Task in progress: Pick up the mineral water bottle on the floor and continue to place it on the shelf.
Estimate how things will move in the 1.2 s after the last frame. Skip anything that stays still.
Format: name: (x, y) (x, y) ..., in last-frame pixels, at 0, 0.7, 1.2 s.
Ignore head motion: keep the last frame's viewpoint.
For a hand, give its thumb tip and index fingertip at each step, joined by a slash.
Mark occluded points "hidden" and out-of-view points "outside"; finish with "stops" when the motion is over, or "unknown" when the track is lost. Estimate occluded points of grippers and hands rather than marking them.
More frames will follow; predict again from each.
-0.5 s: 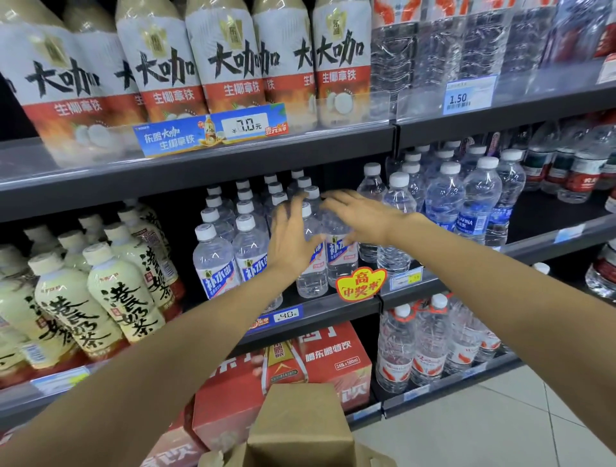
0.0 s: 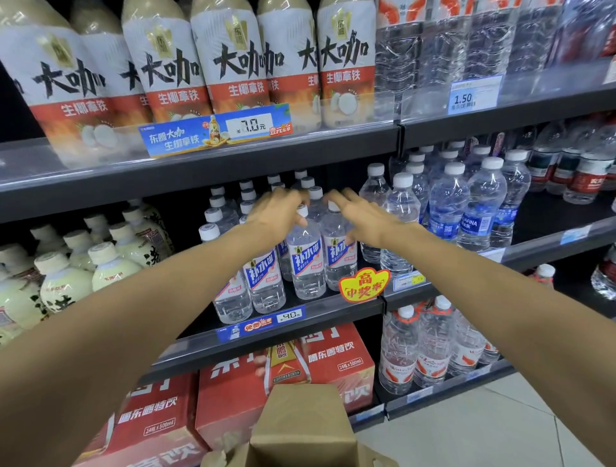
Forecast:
clear water bottle with blue and white label: (306, 256) (295, 259) (283, 272)
clear water bottle with blue and white label: (339, 248) (325, 251) (319, 264)
left hand: (291, 216)/(305, 203) (290, 223)/(292, 205) (264, 230)/(279, 201)
right hand: (355, 241)/(326, 199) (336, 246)/(313, 197) (307, 225)/(307, 206)

